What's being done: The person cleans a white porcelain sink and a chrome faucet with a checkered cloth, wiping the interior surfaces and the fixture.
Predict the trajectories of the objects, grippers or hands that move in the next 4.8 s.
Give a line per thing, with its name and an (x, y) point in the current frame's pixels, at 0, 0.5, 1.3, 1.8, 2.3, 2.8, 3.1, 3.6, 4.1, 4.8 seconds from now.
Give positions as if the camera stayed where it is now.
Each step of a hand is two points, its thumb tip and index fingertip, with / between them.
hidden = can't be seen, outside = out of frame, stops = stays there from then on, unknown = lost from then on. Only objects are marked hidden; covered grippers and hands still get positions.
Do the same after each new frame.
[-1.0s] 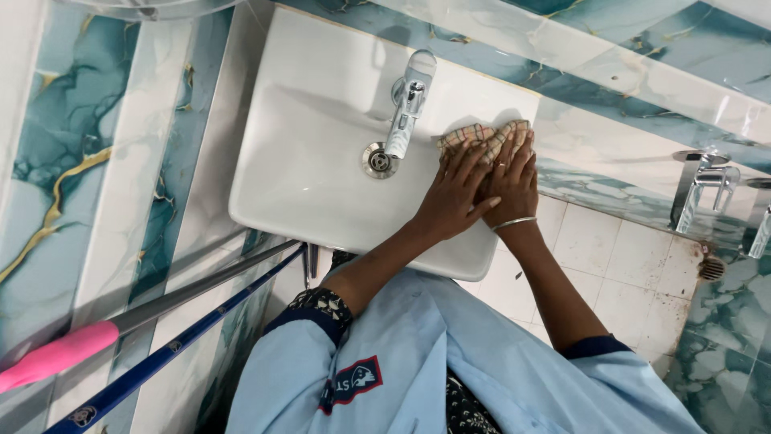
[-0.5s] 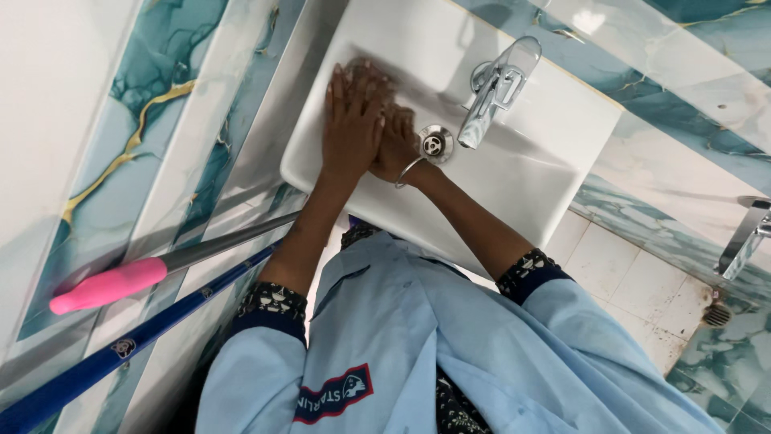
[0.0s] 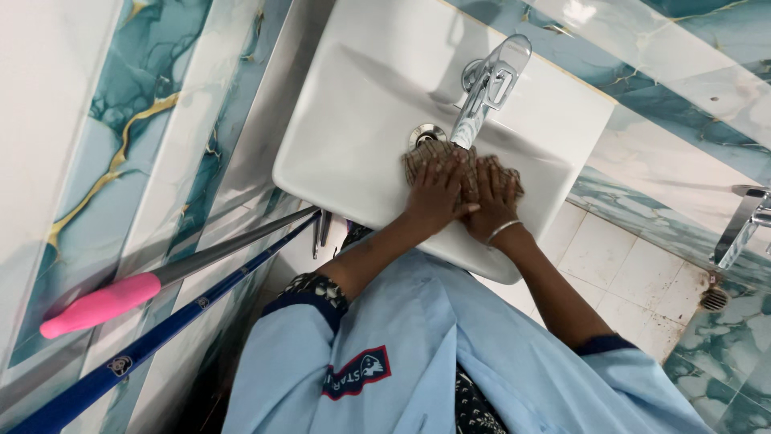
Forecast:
checkered cloth: (460, 172) (323, 146) (354, 127) (482, 180) (334, 140) (548, 162) (547, 101) (492, 141) (429, 29) (414, 118)
left hand: (474, 206)/(457, 160) (369, 177)/(332, 142) (378, 165)/(358, 128) (477, 213)/(473, 182) (363, 170)/(340, 148) (542, 192)/(521, 155) (550, 169)/(539, 117) (480, 182)/(459, 141) (466, 86)/(468, 36) (440, 162)/(425, 113)
right hand: (458, 208)/(464, 169) (339, 190)/(328, 150) (367, 178)/(361, 137) (480, 212)/(484, 184) (349, 195)/(340, 147) (550, 200)/(558, 174) (523, 130)/(535, 92) (458, 162)/(462, 133) (418, 82)/(448, 41) (418, 167)/(422, 132)

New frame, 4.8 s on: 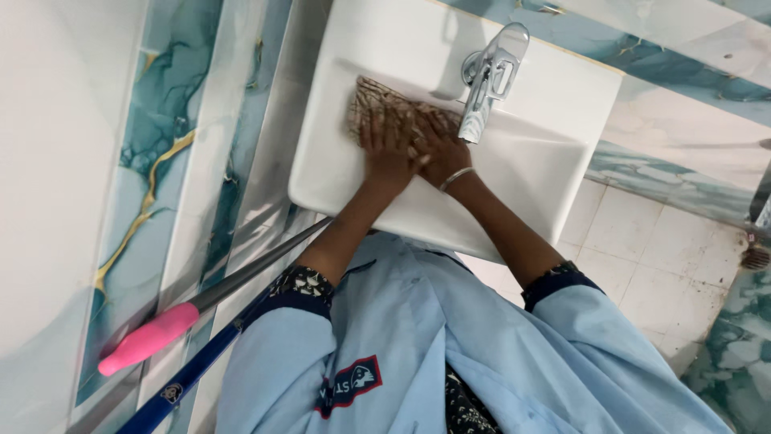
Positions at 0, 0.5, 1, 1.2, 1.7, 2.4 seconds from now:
checkered cloth: (400, 117) (416, 126) (446, 205) (482, 166) (352, 156) (541, 131)
left hand: (431, 157)/(410, 110) (415, 151)/(409, 121) (476, 239)/(449, 199) (497, 198)/(482, 155) (381, 188)/(349, 168) (497, 186)/(486, 138)
right hand: (410, 164)/(410, 129) (396, 166)/(407, 130) (463, 245)/(447, 222) (476, 192)/(489, 151) (365, 205)/(352, 170) (500, 162)/(495, 138)

